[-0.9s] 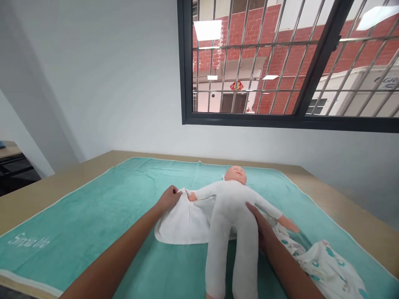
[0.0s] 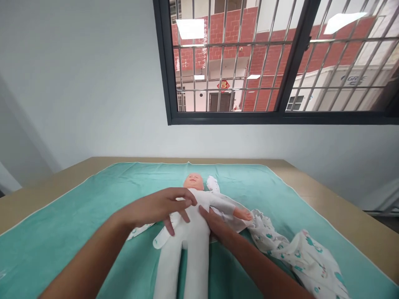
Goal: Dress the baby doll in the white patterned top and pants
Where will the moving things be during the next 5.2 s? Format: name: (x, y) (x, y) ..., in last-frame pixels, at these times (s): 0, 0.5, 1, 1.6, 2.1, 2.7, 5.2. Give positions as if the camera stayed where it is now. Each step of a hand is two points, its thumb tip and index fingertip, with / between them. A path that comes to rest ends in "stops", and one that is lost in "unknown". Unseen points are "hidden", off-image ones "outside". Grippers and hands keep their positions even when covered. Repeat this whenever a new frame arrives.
baby doll with white cloth body: (191, 224) (195, 214) (181, 213) (186, 221) (187, 225) stops
white patterned baby top: (209, 218) (201, 214) (214, 211) (198, 210) (188, 214) (186, 220) (186, 220)
white patterned baby pants: (302, 256) (302, 256) (302, 256) (302, 256) (302, 256) (297, 273) hidden
left hand: (190, 204)/(192, 203) (227, 219)/(230, 208) (207, 198)/(208, 192) (178, 197)/(177, 191) (161, 221)/(158, 218) (270, 253)/(260, 243) unknown
right hand: (202, 207)/(197, 207) (224, 198)/(225, 196) (236, 182)/(232, 188) (194, 218)/(191, 203) (198, 245)/(192, 235) (305, 281)/(302, 280) unknown

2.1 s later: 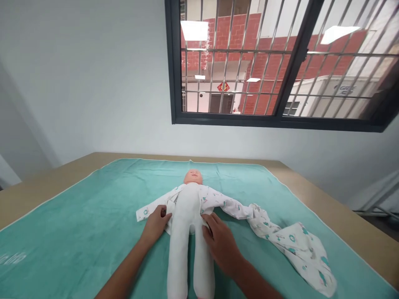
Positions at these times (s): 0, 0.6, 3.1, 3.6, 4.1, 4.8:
white patterned baby pants: (298, 246) (283, 249) hidden outside outside outside
left hand: (168, 211)/(165, 209) (265, 237)/(257, 230) unknown
right hand: (204, 230)/(199, 222) (294, 258)/(291, 258) unknown

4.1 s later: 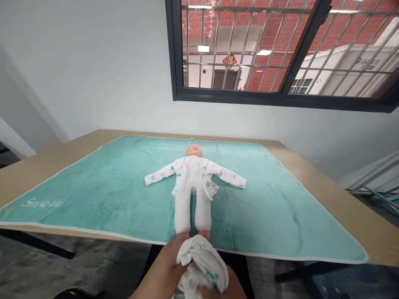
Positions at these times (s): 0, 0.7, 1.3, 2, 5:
baby doll with white cloth body: (193, 183) (194, 179) (195, 177) (191, 177) (183, 179)
white patterned baby pants: (201, 267) (205, 249) (198, 232) (191, 235) (165, 242)
left hand: (198, 256)/(202, 248) (208, 240)/(206, 231) (196, 214)/(194, 214) (193, 205)/(193, 208) (149, 237)/(147, 236)
right hand: (206, 266)/(202, 255) (221, 241)/(216, 228) (223, 212)/(220, 209) (222, 202)/(213, 190) (160, 222)/(163, 219)

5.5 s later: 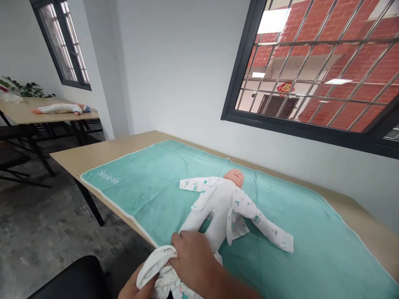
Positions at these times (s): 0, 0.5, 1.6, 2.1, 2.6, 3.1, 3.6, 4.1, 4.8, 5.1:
baby doll with white cloth body: (218, 206) (220, 200) (227, 195) stops
white patterned baby pants: (165, 274) (182, 256) (198, 248) (196, 242) (210, 236) (209, 232) (220, 228) (219, 227) (223, 218) (223, 217)
right hand: (170, 260)/(176, 250) (182, 257)/(186, 245) (247, 225)/(241, 219) (215, 236)/(217, 240) (231, 230)/(233, 235) (229, 219)/(221, 209) (246, 210)/(242, 211) (248, 224)/(245, 219) (242, 207)/(243, 208) (247, 203)/(243, 205)

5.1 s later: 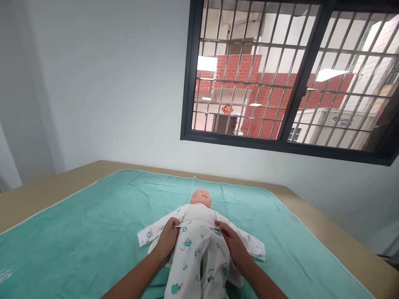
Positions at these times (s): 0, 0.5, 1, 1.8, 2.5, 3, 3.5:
left hand: (179, 229)/(177, 228) (188, 233)/(184, 230) (198, 225)/(198, 221) (182, 243)/(185, 239) (183, 237)/(181, 235) (182, 231)/(184, 224) (195, 212)/(198, 211)
right hand: (219, 229)/(216, 233) (219, 222)/(221, 229) (221, 255)/(220, 249) (218, 234)/(215, 235) (216, 242)/(216, 240) (220, 241)/(214, 237) (223, 227)/(225, 232)

